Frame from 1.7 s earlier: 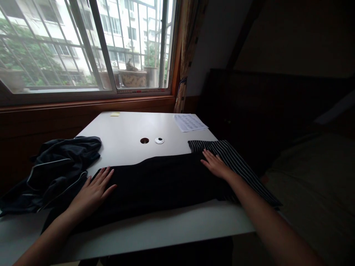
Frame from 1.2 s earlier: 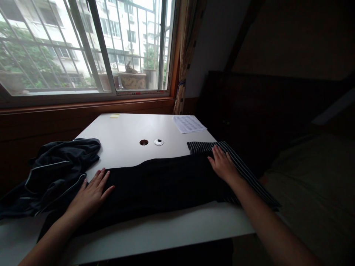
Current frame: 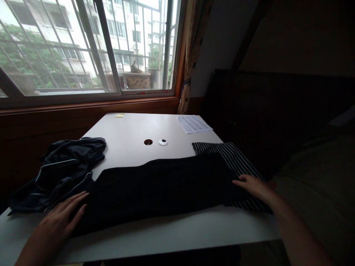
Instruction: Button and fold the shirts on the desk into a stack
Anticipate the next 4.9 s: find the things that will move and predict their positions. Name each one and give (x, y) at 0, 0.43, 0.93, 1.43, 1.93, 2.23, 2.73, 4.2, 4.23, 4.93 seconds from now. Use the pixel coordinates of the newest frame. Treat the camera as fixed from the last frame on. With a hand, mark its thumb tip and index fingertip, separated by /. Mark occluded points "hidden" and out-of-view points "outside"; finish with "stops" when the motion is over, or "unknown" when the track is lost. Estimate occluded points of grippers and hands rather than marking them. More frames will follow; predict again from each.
plain black garment: (155, 191) (154, 192) (130, 181) (121, 199) (164, 184) (166, 177) (166, 179) (154, 189) (154, 189) (151, 194)
left hand: (84, 209)/(89, 193) (76, 208)/(81, 196) (66, 206)/(76, 198) (74, 203)/(73, 188) (117, 192)/(118, 181) (137, 172)/(136, 168) (140, 167)/(136, 169) (144, 170)/(139, 173) (143, 172)/(136, 175) (139, 174)/(136, 165)
right hand: (233, 180)/(237, 182) (229, 164)/(229, 162) (61, 227)/(63, 215) (159, 187)/(155, 168) (198, 165)/(192, 157) (163, 220)/(163, 208) (153, 225)/(155, 223) (174, 188)/(173, 183) (174, 185)/(174, 182) (170, 187)/(177, 170)

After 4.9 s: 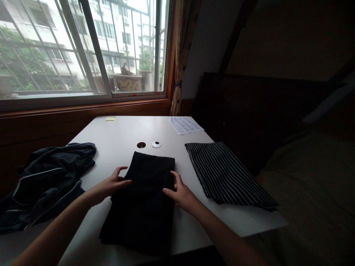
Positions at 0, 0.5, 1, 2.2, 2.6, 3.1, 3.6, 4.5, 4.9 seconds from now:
plain black garment: (145, 198) (145, 198) (153, 196) (221, 157) (222, 157) (226, 166) (226, 167) (220, 167) (220, 167)
left hand: (133, 179)/(129, 170) (132, 181)/(133, 163) (141, 188)/(143, 164) unknown
right hand: (165, 190)/(171, 172) (163, 168)/(170, 159) (169, 187)/(169, 168) (224, 142)/(224, 138) (231, 157)/(228, 150) (238, 169)/(236, 160) (246, 172)/(241, 162) (220, 150)/(221, 145) (225, 178)/(224, 167)

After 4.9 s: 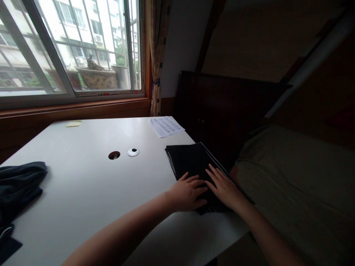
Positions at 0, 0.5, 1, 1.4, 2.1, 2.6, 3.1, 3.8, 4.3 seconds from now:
gray-blue polo shirt with white sleeve trim: (8, 218) (8, 218) (8, 218) (8, 218) (8, 218) (8, 218) outside (68, 263) (92, 245)
left hand: (205, 201)/(210, 186) (198, 208)/(197, 207) (194, 214)/(193, 212) (193, 179)/(190, 164) (184, 195)/(181, 175) (16, 213)/(21, 198) outside outside/(141, 245) (87, 234)/(101, 221)
right hand: (207, 182)/(205, 170) (213, 186)/(211, 174) (211, 187)/(211, 174) (189, 162)/(189, 154) (195, 153)/(196, 149) (191, 174)/(185, 165) (175, 199)/(167, 191) (139, 218)/(136, 202) (145, 218)/(139, 209)

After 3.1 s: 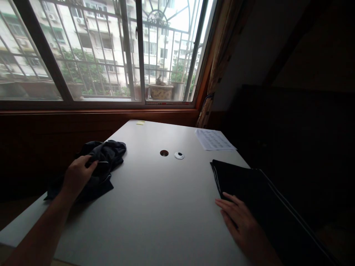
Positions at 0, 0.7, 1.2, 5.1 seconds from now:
gray-blue polo shirt with white sleeve trim: (94, 176) (148, 208) (162, 205) (162, 212)
left hand: (98, 161)/(95, 159) (177, 249)/(190, 231) (147, 201)/(156, 197) unknown
right hand: (222, 214)/(213, 203) (185, 212)/(181, 198) (190, 215)/(185, 204) (210, 237)/(202, 227)

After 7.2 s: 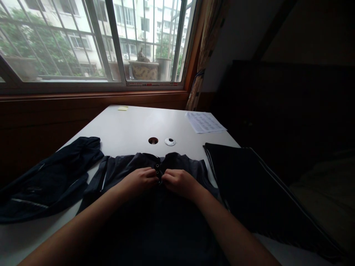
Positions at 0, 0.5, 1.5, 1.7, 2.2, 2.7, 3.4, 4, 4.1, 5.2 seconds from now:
left hand: (157, 182)/(157, 184) (157, 181)/(157, 182) (156, 180)/(156, 182) (155, 178)/(159, 174) (153, 181)/(155, 181) (153, 182)/(158, 179) (148, 178)/(152, 179) (155, 178)/(161, 174) (156, 177)/(161, 173) (157, 173)/(158, 174)
right hand: (165, 181)/(165, 183) (166, 180)/(163, 182) (162, 179)/(162, 177) (160, 179)/(161, 177) (160, 179)/(159, 177) (162, 179)/(158, 178) (162, 186)/(161, 188) (164, 172)/(162, 174) (162, 170)/(164, 174) (163, 174)/(165, 176)

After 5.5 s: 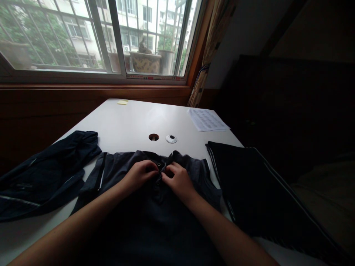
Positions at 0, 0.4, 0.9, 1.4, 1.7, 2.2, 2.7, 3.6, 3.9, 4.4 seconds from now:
left hand: (158, 172)/(159, 171) (158, 171)/(157, 170) (158, 171)/(155, 171) (159, 171)/(154, 171) (158, 170)/(154, 171) (159, 169)/(156, 170) (157, 170)/(156, 171) (153, 165)/(158, 165) (157, 165)/(162, 163) (156, 165)/(158, 163)
right hand: (163, 174)/(164, 175) (162, 171)/(161, 172) (159, 173)/(160, 172) (162, 171)/(161, 170) (162, 170)/(159, 170) (161, 172)/(160, 170) (160, 172)/(160, 171) (164, 170)/(162, 170) (165, 169)/(162, 168) (165, 165)/(159, 159)

